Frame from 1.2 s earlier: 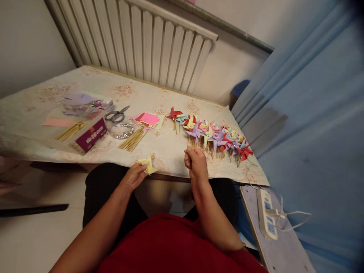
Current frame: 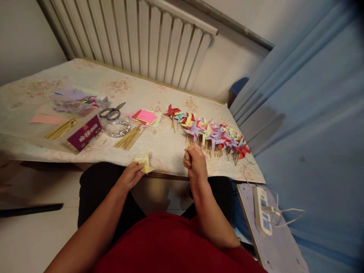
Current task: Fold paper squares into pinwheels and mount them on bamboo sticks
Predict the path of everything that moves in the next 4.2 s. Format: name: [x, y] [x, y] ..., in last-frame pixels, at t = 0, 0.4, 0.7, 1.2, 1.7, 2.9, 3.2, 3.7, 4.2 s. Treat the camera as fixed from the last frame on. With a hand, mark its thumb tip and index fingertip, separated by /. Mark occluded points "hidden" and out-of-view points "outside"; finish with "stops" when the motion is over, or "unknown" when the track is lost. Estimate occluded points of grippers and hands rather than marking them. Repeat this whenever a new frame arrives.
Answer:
yellow paper pinwheel: [146, 163] [146, 163] [150, 161] [166, 156] [166, 156] stops
thin bamboo stick: [187, 150] [187, 150] [185, 151] [177, 154] [172, 156] hidden hidden hidden hidden
left hand: [145, 164]/[148, 161] [146, 164]/[148, 162] [151, 161]/[153, 161] [169, 156]/[168, 157] stops
right hand: [188, 149]/[188, 151] [188, 150]/[187, 150] [186, 151]/[184, 148] [177, 156]/[178, 151] [171, 160]/[172, 156] [169, 161]/[171, 157] stops

